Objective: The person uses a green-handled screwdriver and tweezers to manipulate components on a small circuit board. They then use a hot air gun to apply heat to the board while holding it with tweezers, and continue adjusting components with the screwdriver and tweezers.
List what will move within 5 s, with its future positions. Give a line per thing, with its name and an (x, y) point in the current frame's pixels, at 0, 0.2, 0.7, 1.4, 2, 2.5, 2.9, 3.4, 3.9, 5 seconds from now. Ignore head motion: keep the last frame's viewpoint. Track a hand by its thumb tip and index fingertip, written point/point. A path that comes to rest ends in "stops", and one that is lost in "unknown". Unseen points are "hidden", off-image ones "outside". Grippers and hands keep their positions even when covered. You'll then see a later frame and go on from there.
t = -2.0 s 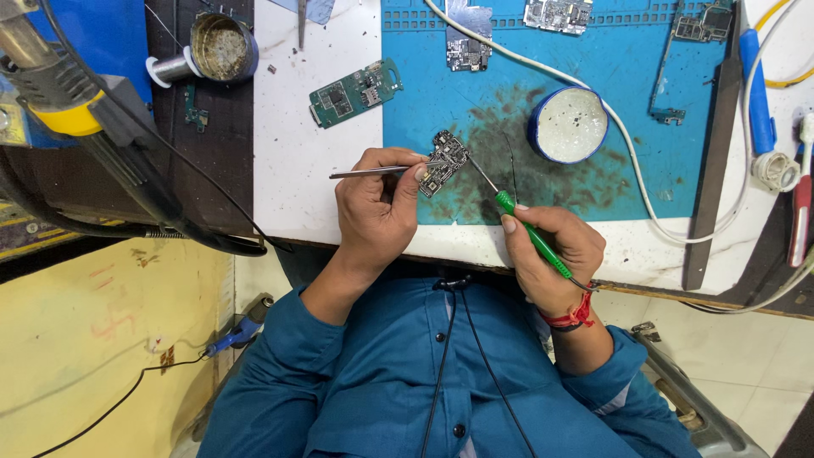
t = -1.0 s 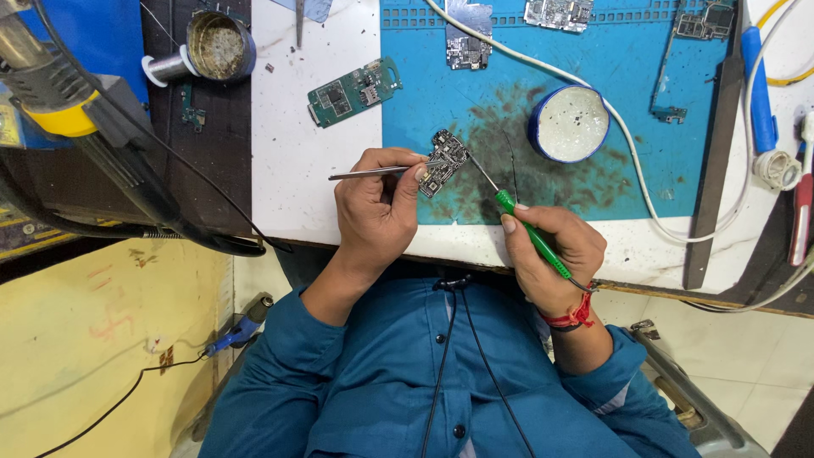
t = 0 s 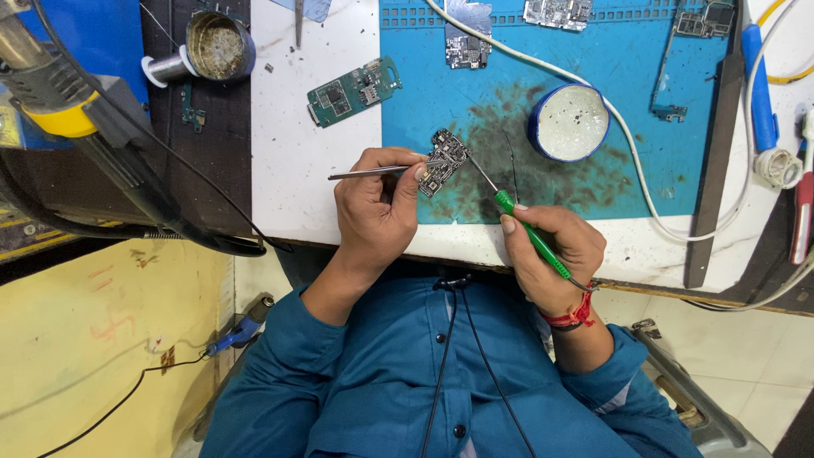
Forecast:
metal tweezers: (384, 170) (384, 170) (385, 170) (384, 172) (383, 171) (384, 172) (384, 172) (385, 171) (383, 173) (411, 200)
left hand: (423, 166)/(419, 161) (423, 166)/(418, 161) (423, 165)/(419, 160) (422, 166)/(418, 161) (423, 166)/(418, 162) (423, 166)/(419, 161) (423, 167)/(419, 162) (423, 167)/(419, 161) (425, 166)/(417, 150) (445, 179)/(435, 172)

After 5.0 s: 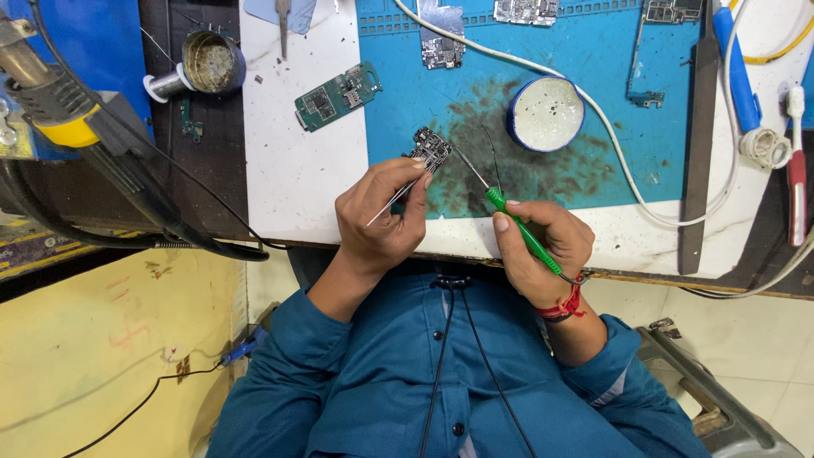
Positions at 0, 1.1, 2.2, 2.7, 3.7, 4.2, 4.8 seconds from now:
right hand: (503, 214)/(513, 205) (502, 211)/(511, 197) (487, 218)/(497, 210) stops

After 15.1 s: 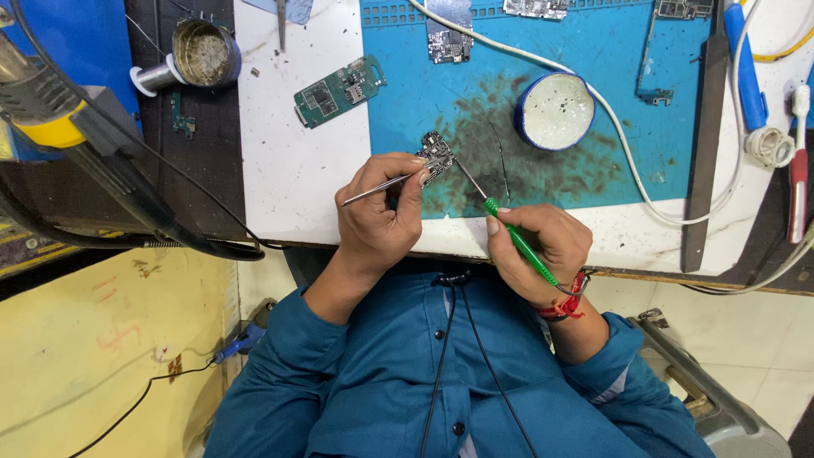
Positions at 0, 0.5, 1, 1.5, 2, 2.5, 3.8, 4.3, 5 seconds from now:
green-handled screwdriver: (506, 224) (505, 222) (504, 222) (503, 220) (503, 221) (504, 222) (504, 221) (511, 222) (572, 216)
left hand: (423, 170)/(416, 165) (424, 171)/(417, 165) (424, 171)/(418, 165) (424, 171)/(417, 165) (424, 170)/(417, 165) (424, 171)/(417, 165) (423, 169)/(416, 164) (417, 168)/(408, 160) (412, 186)/(407, 171)
right hand: (493, 218)/(504, 212) (492, 218)/(501, 211) (492, 218)/(501, 210) (491, 218)/(500, 210) (490, 219)/(499, 210) (490, 218)/(500, 210) (492, 218)/(501, 210) (502, 216)/(512, 211) (549, 221)/(566, 195)

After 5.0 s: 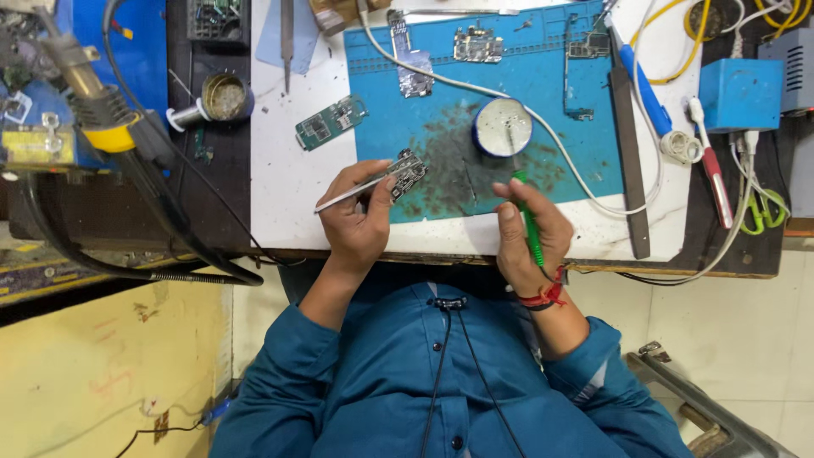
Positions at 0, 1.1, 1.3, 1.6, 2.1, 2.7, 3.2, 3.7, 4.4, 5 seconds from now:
green-handled screwdriver: (524, 197) (560, 164) (559, 164) (556, 169) (552, 176) (551, 188) (517, 211) (492, 202) stops
metal tweezers: (365, 187) (459, 142) (449, 144) (448, 144) (455, 150) (421, 164) (370, 181) (373, 178) (373, 168) (381, 169)
left hand: (394, 177)/(389, 164) (481, 137)/(487, 123) (473, 139)/(476, 126) (472, 141)/(474, 128) (481, 146)/(484, 134) (450, 154)/(453, 139) (402, 168)/(401, 161) (400, 163)/(400, 156) (401, 164)/(399, 160) (407, 163)/(406, 159)
right hand: (507, 204)/(517, 180) (532, 173)/(552, 148) (532, 173)/(552, 151) (531, 176)/(548, 154) (527, 180)/(542, 159) (528, 190)/(542, 171) (518, 213)/(510, 180) (483, 205)/(487, 181) (480, 201)/(478, 185) (479, 202)/(483, 190)

